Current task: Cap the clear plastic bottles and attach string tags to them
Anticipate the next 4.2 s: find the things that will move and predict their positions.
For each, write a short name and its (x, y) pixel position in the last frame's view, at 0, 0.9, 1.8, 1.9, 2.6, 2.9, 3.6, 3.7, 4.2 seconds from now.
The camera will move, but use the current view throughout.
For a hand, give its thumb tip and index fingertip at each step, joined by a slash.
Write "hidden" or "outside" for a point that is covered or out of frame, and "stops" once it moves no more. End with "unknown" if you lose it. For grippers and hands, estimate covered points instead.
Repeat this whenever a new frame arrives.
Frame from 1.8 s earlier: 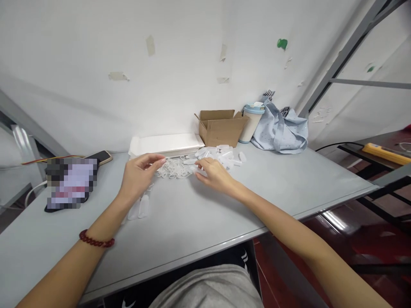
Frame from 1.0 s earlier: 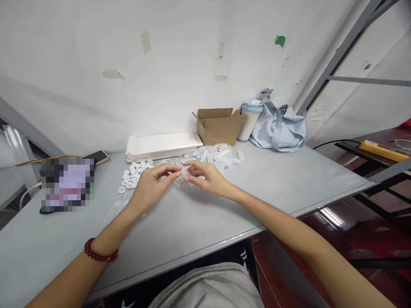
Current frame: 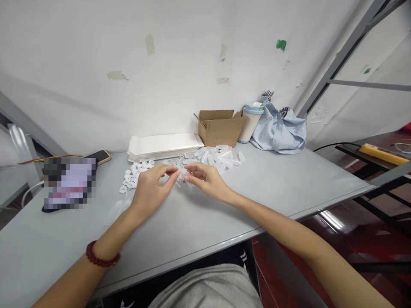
clear plastic bottle: (183, 172) (147, 203) (151, 205) stops
clear plastic bottle: hidden hidden (200, 177) (200, 177) (196, 173) (196, 171) (196, 167) (196, 167) (186, 171)
white string tag: hidden hidden hidden hidden hidden (182, 161) (180, 151) (177, 149) (181, 166)
left hand: (180, 172)/(180, 173) (151, 213)/(151, 192) (160, 198)/(160, 180) (175, 186)/(176, 172) (172, 158)/(172, 159) (179, 169)/(183, 163) (180, 150)/(179, 152) (176, 148)/(175, 148) (180, 169)/(182, 167)
right hand: (184, 178)/(182, 169) (187, 175)/(184, 169) (192, 166)/(191, 163) (199, 159)/(198, 156) (197, 177)/(195, 171) (198, 173)/(197, 168) (196, 171)/(195, 165) (195, 170)/(194, 165) (188, 175)/(186, 171)

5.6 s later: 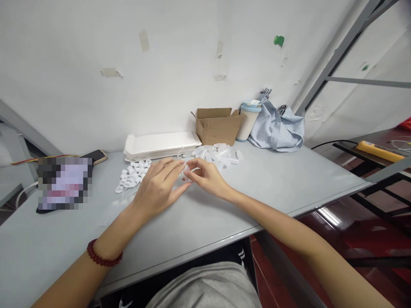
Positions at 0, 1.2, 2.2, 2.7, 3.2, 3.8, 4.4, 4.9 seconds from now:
clear plastic bottle: (186, 170) (155, 202) stops
clear plastic bottle: hidden hidden hidden hidden hidden (192, 160) (187, 164) (183, 164)
white string tag: hidden hidden (177, 170) (170, 150) (158, 154) (167, 159) (167, 160) (176, 160)
left hand: (186, 180)/(189, 167) (156, 209)/(161, 193) (174, 175)/(173, 176) (170, 148)/(169, 152) (157, 155)/(157, 158) (165, 158)/(167, 163) (167, 159)/(167, 159) (177, 162)/(177, 160)
right hand: (185, 172)/(185, 167) (184, 173)/(186, 166) (201, 159)/(199, 153) (205, 157)/(200, 152) (199, 161)/(189, 161) (195, 166)/(192, 166) (190, 166)/(190, 169) (183, 171)/(188, 161)

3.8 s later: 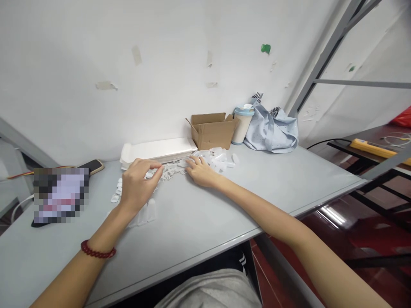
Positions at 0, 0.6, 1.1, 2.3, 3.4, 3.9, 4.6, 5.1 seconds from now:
clear plastic bottle: (189, 165) (181, 170) (176, 171) (180, 170) (156, 207) stops
white string tag: (162, 167) (163, 167) (171, 167) (180, 162) hidden hidden hidden hidden
white string tag: hidden hidden hidden hidden hidden hidden (175, 169) (169, 154)
left hand: (160, 166)/(163, 170) (163, 167)/(162, 167) (172, 170)/(172, 167) (182, 181)/(184, 169) (162, 213)/(159, 199) (160, 216)/(160, 201) (173, 170)/(173, 171) (168, 156)/(168, 156)
right hand: (192, 171)/(189, 172) (186, 172)/(186, 175) (178, 177)/(183, 167) (181, 177)/(182, 167) (180, 176)/(181, 175) (182, 174)/(183, 172) (192, 160)/(195, 160) (202, 157)/(194, 153)

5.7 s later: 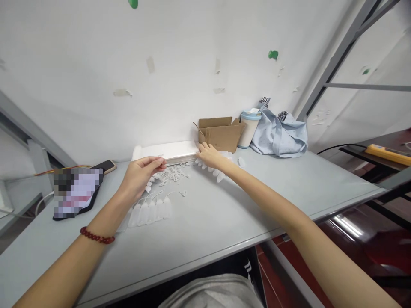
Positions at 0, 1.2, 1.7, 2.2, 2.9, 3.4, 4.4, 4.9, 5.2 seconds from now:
clear plastic bottle: (199, 157) (184, 181) (182, 183) (193, 172) (187, 178) (186, 176) (185, 182) (180, 201) (175, 204)
white string tag: (166, 162) (180, 182) (180, 183) (187, 186) (185, 164) (188, 167) (185, 175) hidden hidden
left hand: (165, 159)/(165, 161) (180, 182)/(177, 181) (181, 182)/(183, 179) (185, 187)/(186, 193) (191, 186)/(188, 170) (188, 185)/(191, 171) (188, 192)/(190, 176) (184, 209)/(182, 194) (179, 211)/(179, 199)
right hand: (204, 154)/(200, 158) (187, 183)/(183, 178) (187, 184)/(177, 178) (195, 173)/(189, 163) (187, 179)/(184, 174) (183, 187)/(179, 182) (184, 183)/(179, 177) (192, 171)/(190, 174) (193, 171)/(192, 171)

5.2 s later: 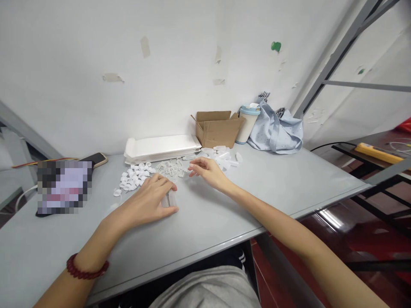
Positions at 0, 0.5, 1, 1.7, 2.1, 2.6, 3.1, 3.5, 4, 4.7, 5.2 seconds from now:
clear plastic bottle: hidden hidden hidden hidden (189, 156) (183, 171) (181, 172) (183, 172) (180, 176) (179, 173) (183, 173)
white string tag: hidden hidden hidden (168, 165) (160, 158) (175, 170) (178, 166) (179, 164) (175, 161) (173, 165) (182, 165)
left hand: (176, 206)/(175, 194) (172, 207)/(173, 195) (176, 176)/(176, 174) (169, 167)/(168, 168) (159, 159)/(158, 159) (175, 171)/(174, 170) (175, 175)/(183, 170) (175, 177)/(185, 172) (179, 173)/(178, 173) (179, 172)/(178, 170) (182, 184)/(187, 169)
right hand: (191, 165)/(189, 165) (194, 161)/(193, 161) (212, 157)/(206, 158) (194, 157)/(188, 158) (195, 158)/(188, 157) (185, 178)/(179, 171) (183, 178)/(178, 166) (181, 178)/(181, 168) (180, 182)/(178, 173) (178, 181)/(175, 168) (177, 178)/(183, 170)

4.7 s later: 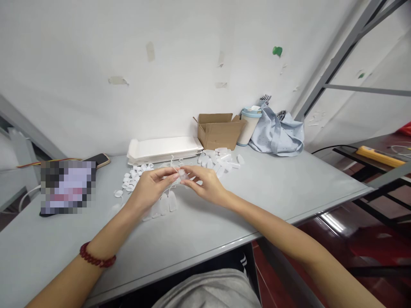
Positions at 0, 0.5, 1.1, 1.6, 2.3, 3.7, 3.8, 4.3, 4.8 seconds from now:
clear plastic bottle: (182, 175) (185, 174) (184, 196) (180, 199) stops
clear plastic bottle: hidden hidden hidden hidden (220, 174) (219, 174) (218, 174) (190, 180) (188, 177)
white string tag: (175, 167) (185, 166) hidden hidden hidden (177, 187) (177, 187) hidden hidden
white string tag: hidden hidden hidden hidden hidden (184, 159) (181, 155) (180, 172) (184, 172)
left hand: (182, 174)/(181, 172) (184, 185)/(190, 170) (186, 203)/(187, 190) (183, 207)/(182, 197) (184, 213)/(184, 195) (183, 160)/(185, 161) (180, 157)/(181, 157) (180, 173)/(178, 173) (184, 174)/(184, 173)
right hand: (181, 182)/(178, 169) (180, 180)/(185, 172) (190, 188)/(184, 190) (186, 196)/(182, 193) (185, 198)/(180, 193) (225, 171)/(216, 173) (223, 173)/(216, 173) (189, 186)/(188, 181) (188, 183)/(187, 179)

